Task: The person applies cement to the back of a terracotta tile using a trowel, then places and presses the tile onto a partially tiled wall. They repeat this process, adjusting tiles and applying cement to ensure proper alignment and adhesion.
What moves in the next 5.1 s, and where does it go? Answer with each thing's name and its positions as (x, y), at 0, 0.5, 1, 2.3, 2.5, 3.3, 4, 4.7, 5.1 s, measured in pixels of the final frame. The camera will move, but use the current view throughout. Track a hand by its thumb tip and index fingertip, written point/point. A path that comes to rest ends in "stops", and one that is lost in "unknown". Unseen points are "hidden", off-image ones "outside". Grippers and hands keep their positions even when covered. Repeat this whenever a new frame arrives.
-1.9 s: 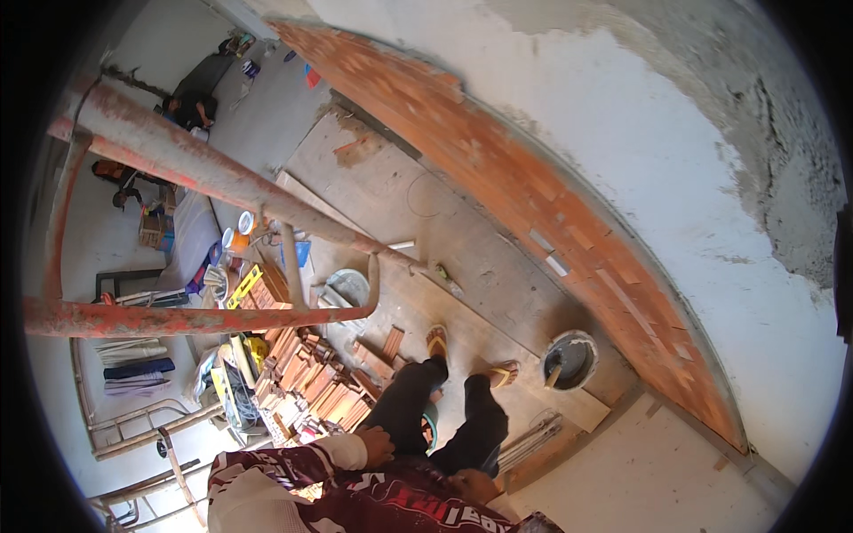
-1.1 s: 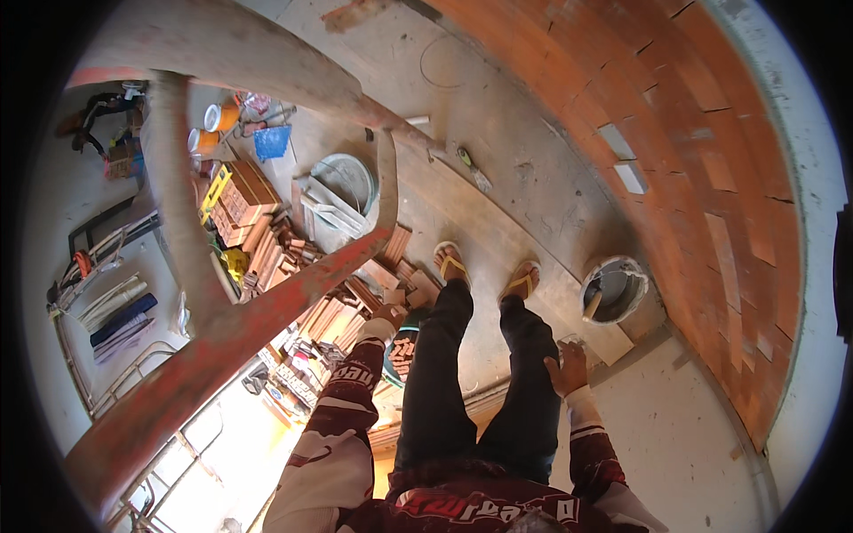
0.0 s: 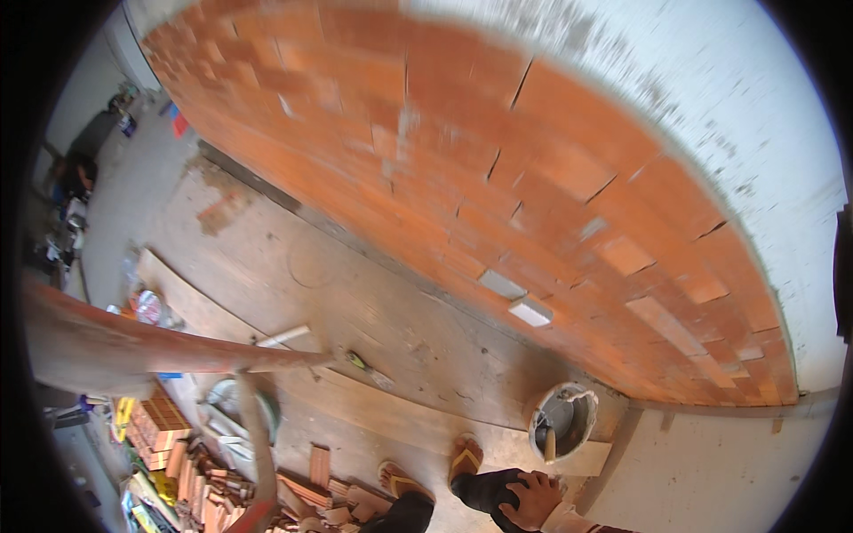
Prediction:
long terracotta tile: hidden (448, 517) (561, 457) (505, 91) (514, 94) (507, 94) stops
left hand: (325, 495)/(309, 476) outside (507, 485)/(474, 409) (401, 65)/(395, 75) (403, 68)/(393, 76) (399, 63)/(390, 75) (392, 51)/(389, 63) stops
right hand: (504, 510)/(511, 486) (527, 479)/(524, 465) (631, 448)/(615, 439) (608, 173)/(605, 172) (613, 168)/(609, 165) (617, 165)/(615, 155) (618, 155)/(620, 146) (617, 163)/(613, 161) (618, 165)/(615, 158)

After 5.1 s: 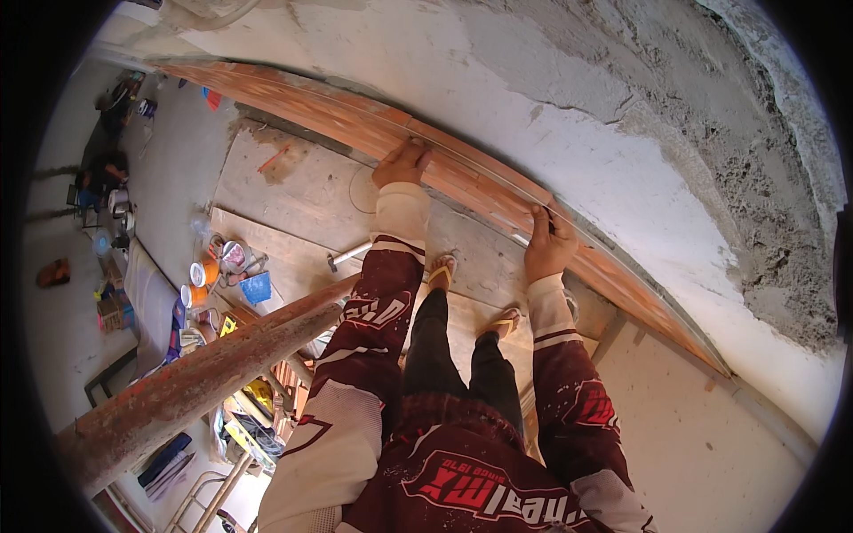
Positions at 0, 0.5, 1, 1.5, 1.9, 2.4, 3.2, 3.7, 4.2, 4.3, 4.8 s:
long terracotta tile: (482, 163) (489, 164) (498, 203) (513, 292) (535, 320) (518, 405) (480, 342) (391, 319) (392, 306) (399, 304) (391, 319)
left hand: (418, 142)/(416, 137) (415, 144)/(414, 138) (405, 156)/(418, 158) (467, 257)/(468, 268) (497, 318)/(496, 326) (476, 438)/(467, 427) (386, 379)/(386, 382) (381, 348)/(375, 352) (376, 297)/(368, 297) (377, 293)/(368, 292) (388, 306)/(383, 299)
right hand: (538, 210)/(543, 200) (535, 205)/(541, 200) (539, 243)/(542, 240) (565, 304)/(555, 296) (523, 326)/(532, 310) (526, 406)/(510, 402) (482, 357)/(488, 346) (412, 319)/(403, 313) (409, 310)/(407, 307) (413, 304)/(412, 301) (449, 263)/(455, 259)

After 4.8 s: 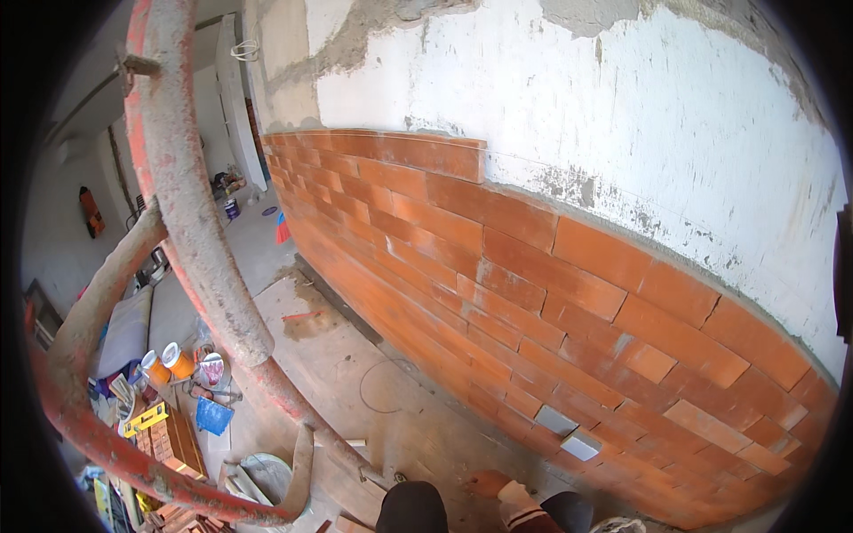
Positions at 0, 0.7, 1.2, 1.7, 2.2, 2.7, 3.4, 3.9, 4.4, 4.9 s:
terracotta tile with whitish smudge: hidden (512, 486) (582, 357) (586, 223) (577, 196) (569, 192) stops
left hand: (357, 504)/(354, 498) (449, 494)/(489, 501) (477, 345)/(481, 334) (496, 208)/(492, 202) (502, 194)/(493, 182) (499, 189)/(487, 182) (499, 191)/(488, 187) stops
right hand: (464, 486)/(472, 486) (561, 468)/(557, 451) (655, 380)/(656, 354) (647, 269)/(666, 240) (632, 243)/(672, 213) (622, 234)/(654, 211) (631, 229)/(651, 212) (631, 244)/(652, 212) stops

